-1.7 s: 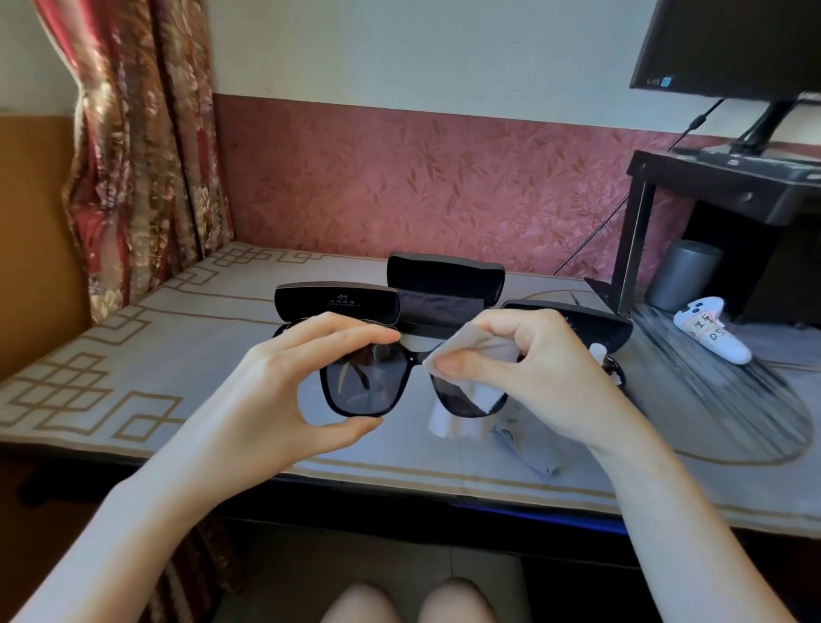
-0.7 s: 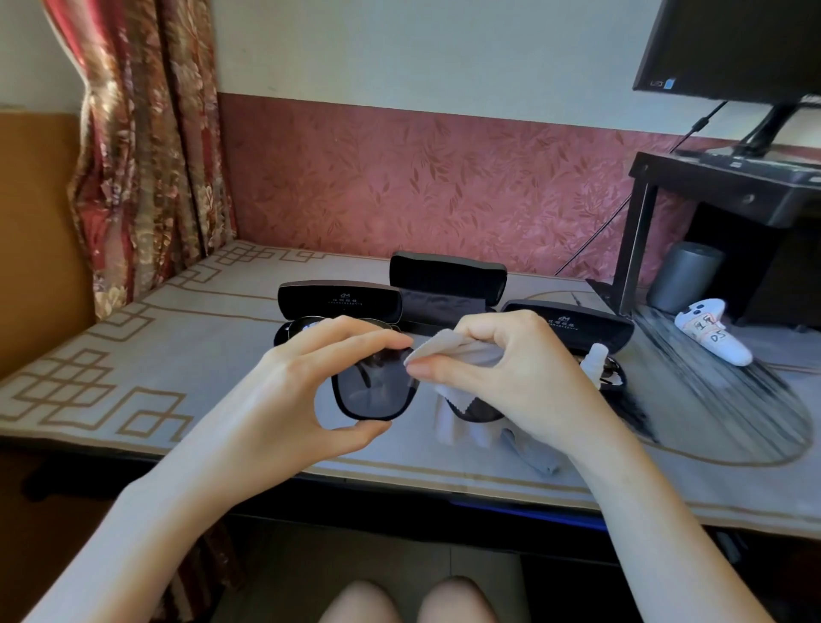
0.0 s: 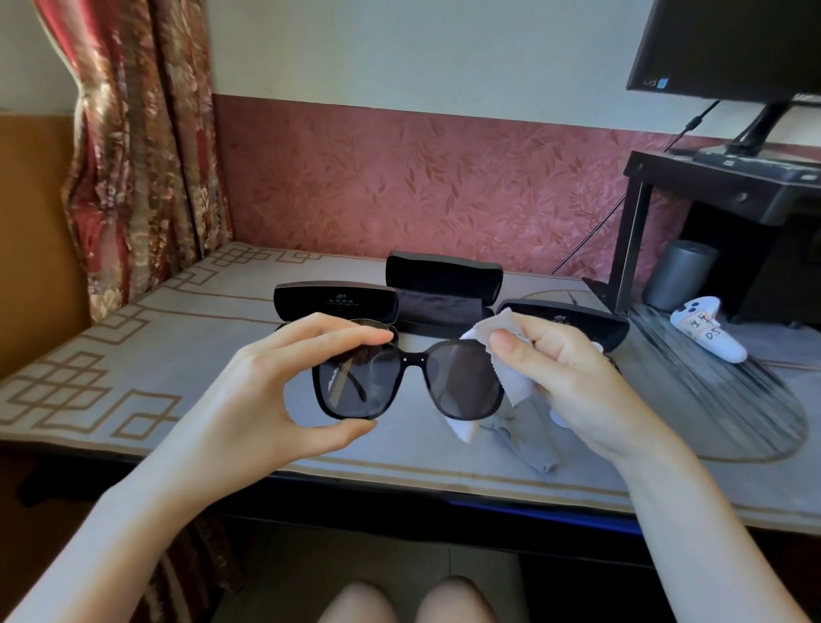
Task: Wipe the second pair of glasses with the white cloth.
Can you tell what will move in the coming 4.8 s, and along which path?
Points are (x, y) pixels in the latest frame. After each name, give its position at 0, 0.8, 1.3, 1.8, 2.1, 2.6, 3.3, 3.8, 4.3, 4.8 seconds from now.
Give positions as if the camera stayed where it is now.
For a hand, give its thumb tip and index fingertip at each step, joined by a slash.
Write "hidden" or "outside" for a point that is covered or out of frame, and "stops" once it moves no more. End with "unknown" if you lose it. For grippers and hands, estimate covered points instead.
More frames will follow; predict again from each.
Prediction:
black plastic-framed sunglasses: (412, 365) (399, 362) (398, 364) (405, 363) (399, 361) (405, 355) (399, 355) (383, 346) (385, 337) (396, 344)
white cloth: (505, 364) (497, 385) (482, 388) (483, 363) (486, 381) (500, 363) (475, 376) (453, 421) (421, 440) (421, 440)
left hand: (380, 429)/(396, 337) (367, 435)/(380, 339) (377, 433)/(375, 340) (381, 435)/(386, 340) (379, 436)/(377, 341) (376, 432)/(386, 338) (373, 430)/(380, 335) (371, 419)/(364, 330) (359, 409)/(363, 321) (375, 409)/(369, 302)
right hand: (482, 332)/(454, 343) (507, 348)/(508, 425) (454, 393)/(476, 416) (471, 342)/(470, 388) (453, 386)/(460, 394) (489, 329)/(506, 394) (451, 390)/(451, 368) (436, 403)/(440, 435) (487, 303)/(448, 285) (490, 317)/(459, 317)

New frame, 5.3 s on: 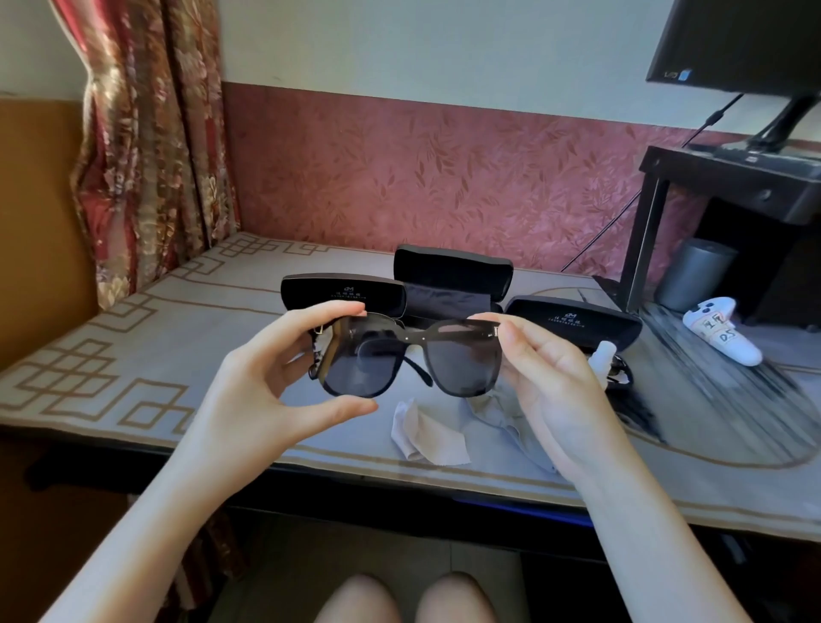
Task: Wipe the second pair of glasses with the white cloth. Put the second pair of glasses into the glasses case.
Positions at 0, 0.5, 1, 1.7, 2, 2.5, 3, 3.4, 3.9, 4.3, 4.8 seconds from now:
black plastic-framed sunglasses: (414, 344) (411, 348) (432, 334) (455, 259) (455, 263) (438, 299) stops
left hand: (375, 409)/(367, 304) (376, 408)/(352, 298) (405, 383)/(394, 303) (426, 380)/(425, 329) (418, 371)/(423, 342) (417, 371)/(424, 344) (417, 371)/(424, 344) (443, 357)/(451, 334) (540, 356)/(530, 320) (547, 353)/(532, 320) (554, 362)/(539, 321)
right hand: (502, 328)/(464, 324) (491, 341)/(450, 332) (442, 341)/(432, 327) (464, 263)/(457, 258) (467, 265)/(461, 262) (455, 293)/(450, 289) (459, 296)/(447, 283) (562, 265)/(541, 260) (607, 362)/(615, 337) (590, 368)/(604, 344) (588, 367)/(603, 342)

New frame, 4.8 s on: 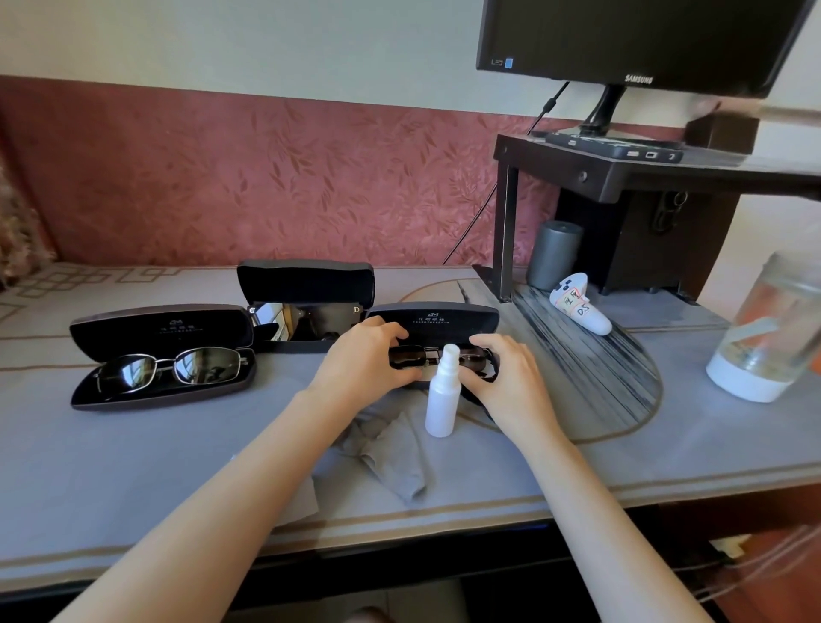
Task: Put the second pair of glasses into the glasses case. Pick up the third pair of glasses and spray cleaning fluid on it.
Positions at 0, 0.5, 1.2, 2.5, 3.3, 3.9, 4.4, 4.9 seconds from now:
metal-framed brown sunglasses: (432, 357) (434, 341) (346, 283) (233, 351) (230, 360) (240, 361) (241, 363) (248, 363)
small white spray bottle: (443, 394) (443, 394) (443, 394) (443, 394) (420, 389) (345, 389) (359, 376) (298, 401)
left hand: (422, 367)/(406, 325) (421, 358)/(409, 316) (323, 313)/(309, 265) (203, 413)/(189, 328) (200, 426)/(188, 349) (220, 428)/(195, 350) (219, 428)/(193, 349) (231, 424)/(206, 347)
right hand: (457, 366)/(470, 337) (463, 362)/(474, 327) (401, 309)/(404, 243) (435, 344)/(451, 297) (413, 362)/(400, 292) (336, 395)/(308, 322) (360, 384)/(336, 315) (300, 402)/(268, 314)

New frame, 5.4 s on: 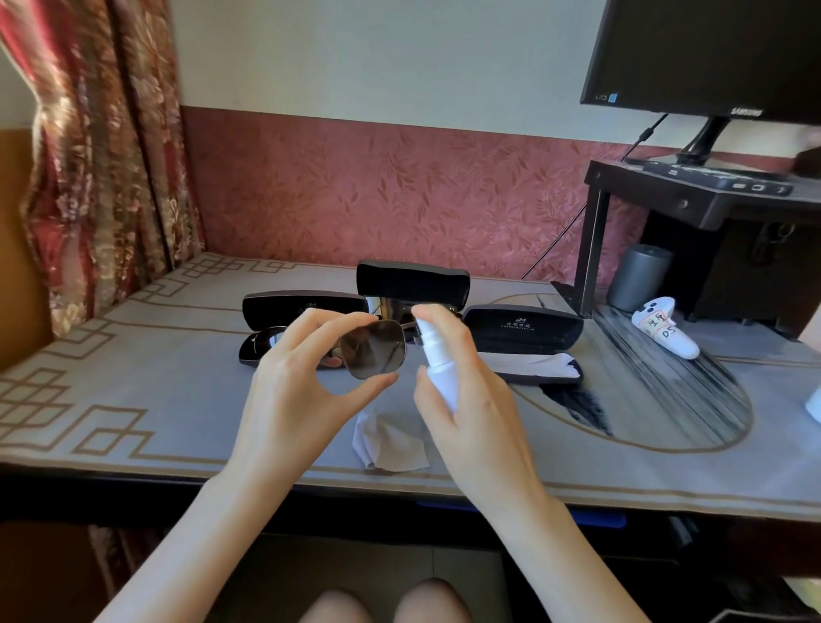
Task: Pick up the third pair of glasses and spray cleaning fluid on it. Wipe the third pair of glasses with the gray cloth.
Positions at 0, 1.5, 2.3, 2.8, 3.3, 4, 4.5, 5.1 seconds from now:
metal-framed brown sunglasses: (405, 338) (390, 327) (376, 327) (368, 323) (370, 328) (369, 328) (369, 331) (378, 332)
small white spray bottle: (439, 365) (529, 394) stops
gray cloth: hidden (464, 419) (468, 405) (414, 268) (410, 340) (419, 337) (421, 354) (425, 340)
left hand: (392, 377)/(377, 315) (372, 369)/(355, 313) (359, 365)/(344, 311) (347, 366)/(338, 307) (349, 369)/(342, 311) (339, 369)/(335, 308) (341, 376)/(333, 309) (350, 370)/(345, 308)
right hand: (418, 375)/(409, 307) (465, 434)/(476, 432) (484, 379)/(482, 393) (430, 247)/(423, 260) (396, 327)/(379, 314) (395, 304)/(379, 339) (424, 372)/(395, 341) (378, 303)/(413, 348)

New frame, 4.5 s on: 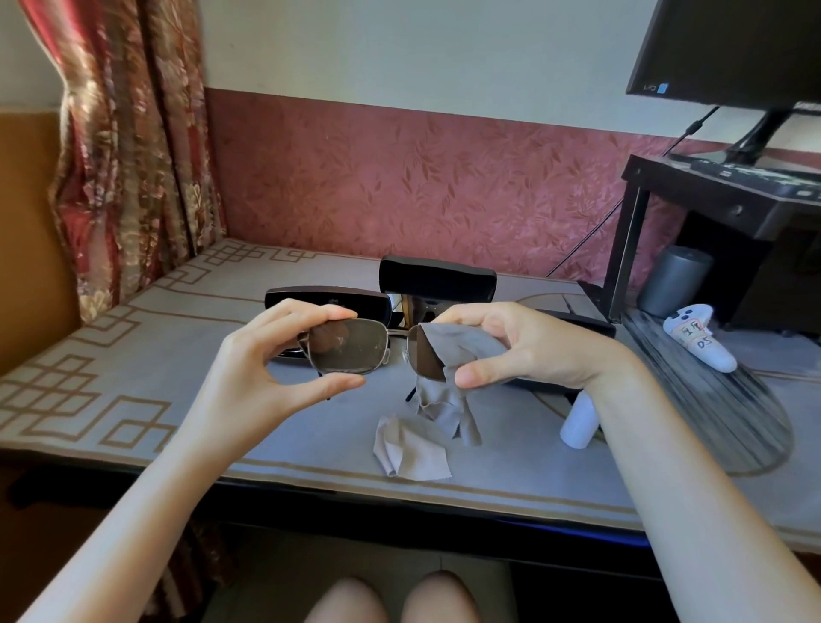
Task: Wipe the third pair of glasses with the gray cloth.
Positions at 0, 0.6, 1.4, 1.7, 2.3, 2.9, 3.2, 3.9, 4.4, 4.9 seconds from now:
metal-framed brown sunglasses: (398, 342) (407, 343) (419, 346) (421, 350) (408, 359) (420, 356) (348, 356) (440, 341) (407, 337) (424, 343)
gray cloth: (453, 370) (457, 358) (468, 368) (445, 345) (415, 367) (416, 325) (393, 358) (393, 353) (362, 359) (375, 367)
left hand: (368, 388)/(362, 317) (378, 383)/(373, 316) (392, 387)/(386, 323) (397, 388)/(396, 321) (390, 388)/(387, 324) (394, 388)/(391, 323) (381, 381)/(379, 319) (361, 368)/(346, 284) (376, 322)/(381, 330) (414, 352)/(374, 356)
right hand: (452, 384)/(422, 349) (408, 312)/(441, 358) (443, 382)/(436, 356) (421, 318)/(419, 338) (391, 334)/(407, 359) (423, 297)/(461, 345) (408, 347)/(381, 311) (438, 376)/(425, 324) (433, 373)/(423, 317) (428, 379)/(421, 326)

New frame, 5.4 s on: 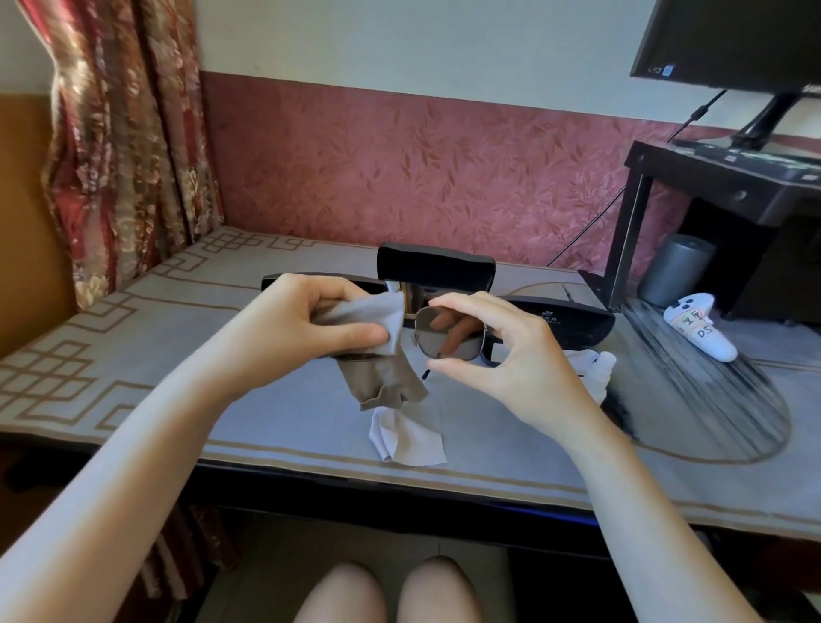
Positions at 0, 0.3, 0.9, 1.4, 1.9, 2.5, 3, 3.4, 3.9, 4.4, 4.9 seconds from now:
metal-framed brown sunglasses: (412, 326) (410, 325) (414, 323) (416, 322) (420, 328) (431, 321) (430, 328) (431, 328) (440, 333) (450, 331) (448, 330)
gray cloth: (375, 343) (372, 340) (362, 344) (355, 337) (363, 353) (371, 328) (364, 354) (366, 339) (399, 347) (374, 333) (393, 347)
left hand: (389, 332)/(380, 328) (395, 297)/(355, 328) (377, 362)/(380, 319) (373, 294)/(346, 329) (395, 370)/(386, 333) (388, 289)/(353, 320) (386, 356)/(388, 328) (389, 301)/(357, 328) (438, 316)/(399, 337) (390, 311)/(394, 320) (430, 368)/(415, 322)
right hand: (429, 363)/(426, 306) (425, 360)/(424, 300) (438, 363)/(437, 305) (440, 362)/(439, 302) (441, 368)/(439, 308) (451, 362)/(453, 302) (449, 368)/(449, 308) (451, 371)/(450, 312) (448, 375)/(448, 316) (469, 374)/(473, 312) (464, 372)/(468, 311)

